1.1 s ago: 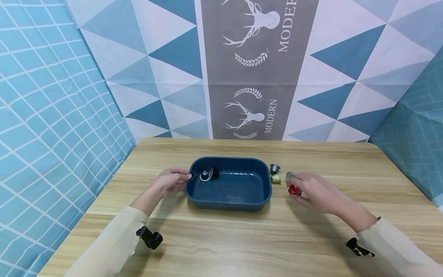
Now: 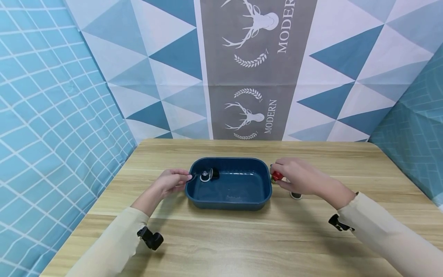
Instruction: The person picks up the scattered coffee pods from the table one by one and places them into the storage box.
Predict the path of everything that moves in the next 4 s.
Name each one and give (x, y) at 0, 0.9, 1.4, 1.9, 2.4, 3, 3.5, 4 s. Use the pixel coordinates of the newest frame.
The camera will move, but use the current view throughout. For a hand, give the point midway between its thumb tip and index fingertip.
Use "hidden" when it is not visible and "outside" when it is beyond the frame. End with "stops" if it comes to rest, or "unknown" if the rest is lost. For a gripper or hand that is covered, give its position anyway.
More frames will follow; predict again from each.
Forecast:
red coffee pod: (278, 176) (263, 169) (256, 168) (248, 166) (239, 164) (228, 167) (224, 172) hidden
right hand: (272, 181) (258, 174) (252, 173) (245, 172) (236, 171) (227, 172) (222, 177) (220, 178)

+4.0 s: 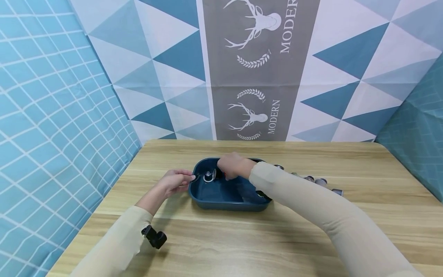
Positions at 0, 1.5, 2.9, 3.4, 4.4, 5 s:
right hand: (223, 178) (235, 169) (273, 180) (286, 188) (296, 198) (294, 196)

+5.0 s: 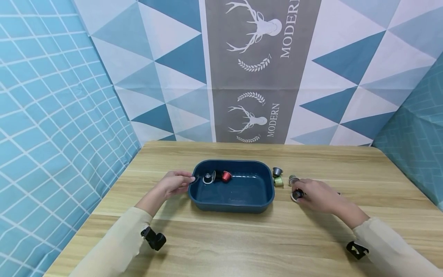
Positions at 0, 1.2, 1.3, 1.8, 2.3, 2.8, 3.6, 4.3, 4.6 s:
black coffee pod with silver rim: (297, 194) (289, 182) (289, 182) (283, 174) (275, 167) (267, 164) (257, 163) (248, 164) (242, 166)
right hand: (293, 198) (285, 186) (285, 184) (279, 178) (271, 171) (263, 166) (253, 166) (244, 168) (238, 169)

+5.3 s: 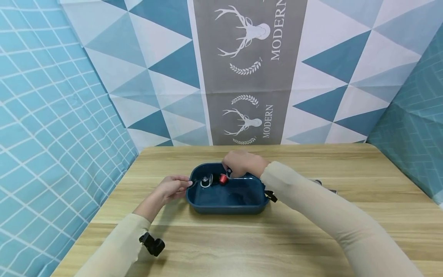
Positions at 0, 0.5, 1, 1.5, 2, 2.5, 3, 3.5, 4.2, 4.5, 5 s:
black coffee pod with silver rim: (229, 172) (230, 178) (230, 183) stops
right hand: (227, 174) (227, 176) (228, 178) (228, 180) (235, 180) (240, 180) (248, 180) (262, 175) (281, 179) (292, 180) (306, 185)

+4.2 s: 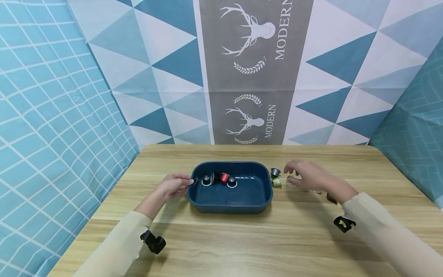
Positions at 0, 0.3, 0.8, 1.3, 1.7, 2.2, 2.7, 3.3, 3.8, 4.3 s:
dark blue-grey coffee pod: (332, 198) (332, 198) (332, 198) (332, 198) (332, 198) (334, 195) (333, 195) (329, 191) (327, 189) (322, 185)
right hand: (284, 179) (295, 181) (309, 185) (320, 189) (326, 195) (326, 199) (326, 199) (321, 196) (319, 194) (316, 189)

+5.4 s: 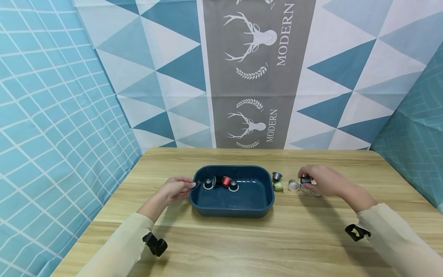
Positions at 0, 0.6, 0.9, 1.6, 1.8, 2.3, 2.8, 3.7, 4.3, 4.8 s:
dark blue-grey coffee pod: (305, 179) (295, 175) (288, 172) (277, 168) (274, 167) (267, 166) (262, 165) (247, 167) (237, 170) hidden
right hand: (299, 185) (288, 179) (281, 176) (269, 172) (267, 171) (260, 171) (254, 169) (239, 171) (234, 174) (235, 178)

